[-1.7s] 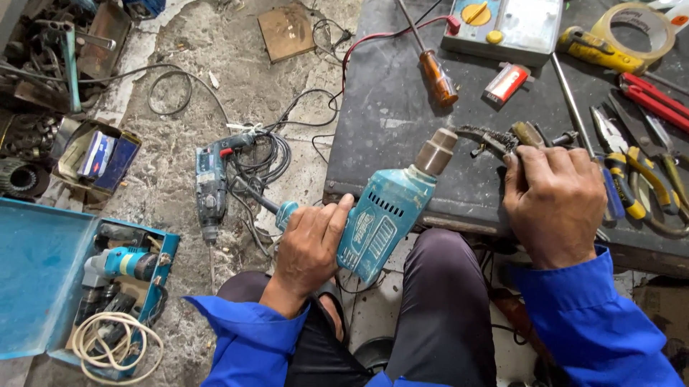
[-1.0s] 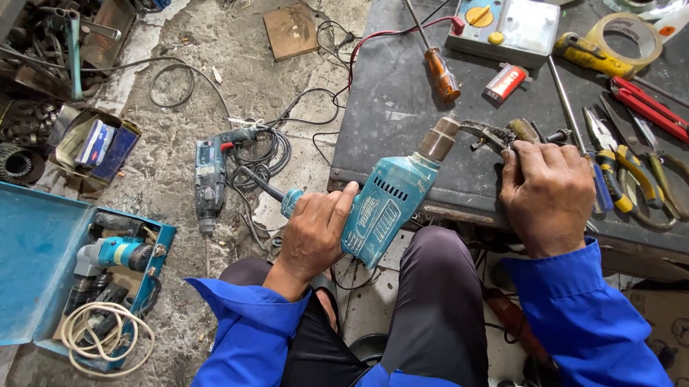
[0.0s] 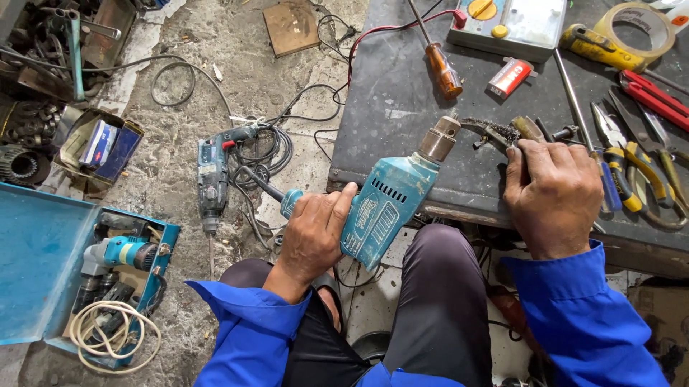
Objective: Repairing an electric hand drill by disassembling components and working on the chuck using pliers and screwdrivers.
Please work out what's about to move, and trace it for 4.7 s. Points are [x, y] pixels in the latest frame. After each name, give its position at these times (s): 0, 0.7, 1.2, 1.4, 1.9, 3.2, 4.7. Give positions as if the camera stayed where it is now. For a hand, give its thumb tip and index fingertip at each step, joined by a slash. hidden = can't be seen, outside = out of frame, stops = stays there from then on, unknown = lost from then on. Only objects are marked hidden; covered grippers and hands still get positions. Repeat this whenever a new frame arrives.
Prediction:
teal electric hand drill: [386, 202] [425, 219] [419, 198] [418, 200] [423, 207] [444, 222] [438, 248]
left hand: [343, 211]/[352, 184] [407, 261]/[386, 208] [426, 266]/[380, 204] [430, 261]/[378, 205] [439, 266]/[386, 217] [407, 294]/[405, 238] [367, 254]/[365, 206]
right hand: [515, 149]/[522, 145] [516, 146]/[525, 145] [521, 146]/[528, 143] [517, 158]/[526, 143] [390, 283]/[439, 216] [420, 273]/[420, 262] [422, 306]/[411, 274]

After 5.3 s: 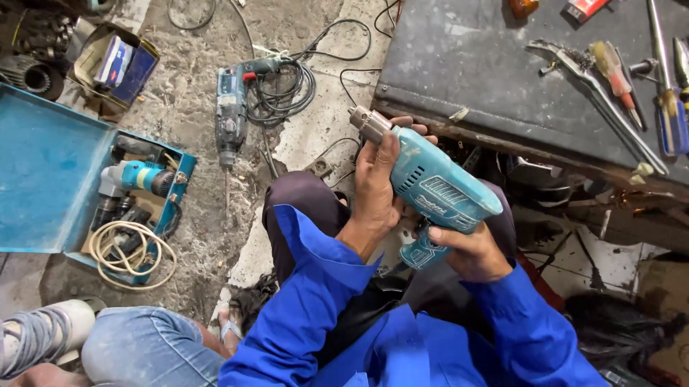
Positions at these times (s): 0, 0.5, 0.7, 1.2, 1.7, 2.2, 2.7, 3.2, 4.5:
teal electric hand drill: [436, 188] [452, 187] [454, 188] [445, 202] [442, 205] [442, 201] [444, 199] [448, 201] [450, 199]
left hand: [388, 134]/[407, 118] [414, 133]/[427, 118] [416, 135]/[429, 119] [403, 132]/[416, 146] [415, 139]/[413, 152] [396, 136]/[413, 141] [386, 143]/[412, 125] [382, 146]/[412, 127] [449, 163]/[437, 150]
right hand: [418, 227]/[421, 195] [439, 229]/[439, 194] [443, 230]/[436, 197] [432, 250]/[426, 233] [420, 250]/[419, 224] [434, 252]/[428, 223] [436, 254]/[428, 203] [430, 255]/[429, 211] [613, 215]/[603, 212]

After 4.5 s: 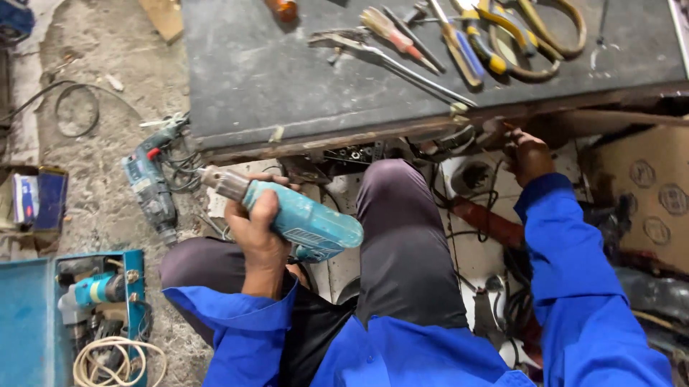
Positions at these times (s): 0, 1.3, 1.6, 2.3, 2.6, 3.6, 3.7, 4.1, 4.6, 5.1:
teal electric hand drill: [296, 218] [276, 232] [278, 239] [285, 238] [284, 237] [257, 248] [254, 250] [262, 252] [262, 262] [273, 264]
hooked metal rod: hidden hidden [344, 98] [292, 78] stops
T-handle chuck key: [417, 14] [417, 14] [417, 14] [417, 14] [417, 14] [338, 60] [326, 68] [239, 204] [248, 206] [266, 195]
left hand: [269, 191]/[266, 178] [272, 205]/[258, 193] [280, 212]/[265, 195] [228, 204]/[275, 185] [230, 206]/[276, 189] [213, 211]/[261, 203] [211, 218]/[260, 203] [226, 223]/[263, 225] [222, 240]/[267, 194] [235, 233]/[273, 207]

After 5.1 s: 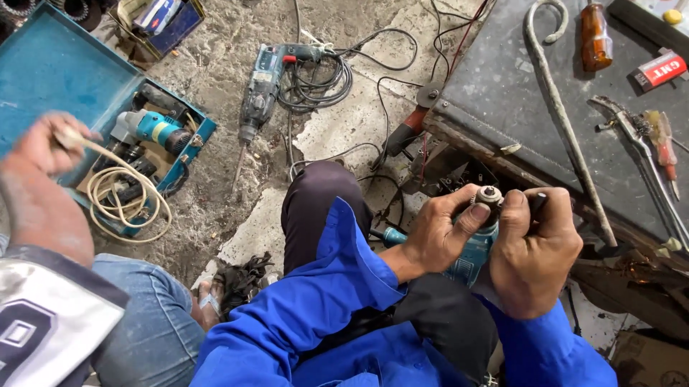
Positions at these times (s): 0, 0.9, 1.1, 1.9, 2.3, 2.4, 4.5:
teal electric hand drill: [474, 253] [461, 262] [457, 267] [461, 279] [453, 270] [456, 273] [509, 295]
T-handle chuck key: [527, 199] [530, 192] [520, 187] [547, 215] [532, 204] [542, 217] [602, 279]
left hand: [486, 209]/[496, 206] [480, 206]/[491, 211] [474, 209]/[482, 213] [492, 221]/[510, 237] [483, 214]/[492, 236] [489, 224]/[507, 228] [561, 265]/[568, 256]
right hand: [521, 192]/[516, 206] [520, 176]/[515, 193] [509, 184]/[513, 193] [508, 221]/[502, 223] [544, 252]/[535, 209] [541, 231]/[555, 213] [593, 287]/[602, 260]

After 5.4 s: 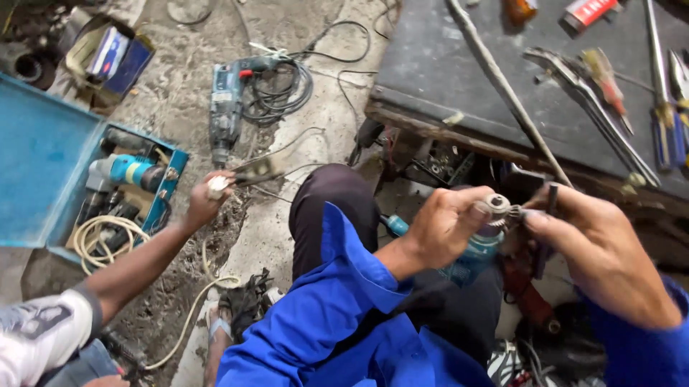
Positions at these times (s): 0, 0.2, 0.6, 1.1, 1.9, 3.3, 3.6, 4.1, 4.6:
teal electric hand drill: [476, 249] [474, 248] [468, 250] [460, 259] [457, 254] [456, 260] [460, 266] [458, 255] [452, 235]
T-handle chuck key: [541, 218] [535, 199] [511, 192] [498, 205] [510, 201] [505, 228] [514, 225] [528, 211] [507, 223]
left hand: [485, 205]/[488, 225] [489, 203]/[499, 213] [468, 187]/[467, 223] [472, 188]/[487, 226] [467, 184]/[483, 226] [465, 199]/[482, 224] [466, 209]/[484, 239] [454, 194]/[478, 228] [439, 171]/[486, 187]
right hand: [526, 213]/[516, 228] [523, 187]/[516, 242] [506, 180]/[498, 206] [489, 218]/[502, 209] [515, 234]/[498, 163] [522, 232]/[492, 201] [541, 202]/[514, 194] [510, 220]/[513, 209] [490, 228]/[475, 224]

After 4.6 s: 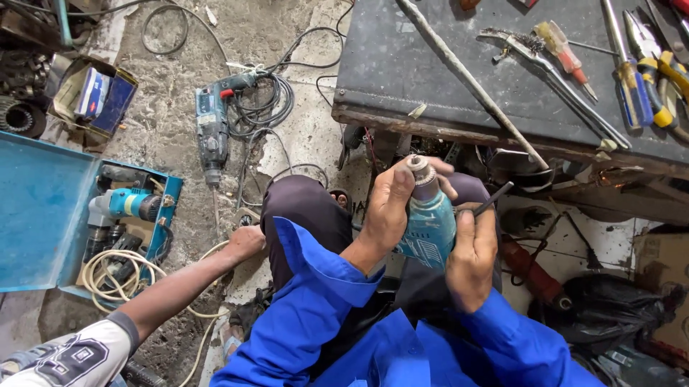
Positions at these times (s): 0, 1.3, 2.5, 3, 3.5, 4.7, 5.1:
teal electric hand drill: [428, 224] [427, 223] [427, 231] [429, 234] [426, 238] [416, 230] [425, 232]
T-handle chuck key: [484, 205] [466, 190] [480, 178] [479, 175] [479, 183] [461, 186] [488, 201]
left hand: [400, 164]/[452, 173] [419, 175]/[437, 157] [417, 173]/[440, 166] [427, 178]/[450, 168] [433, 181]/[456, 173] [422, 176]/[439, 162] [442, 200]/[452, 177]
right hand: [468, 212]/[454, 210] [456, 207]/[440, 211] [466, 189]/[463, 170] [464, 185]/[471, 188] [465, 194]/[471, 193] [496, 206]/[463, 169] [485, 191]/[459, 219]

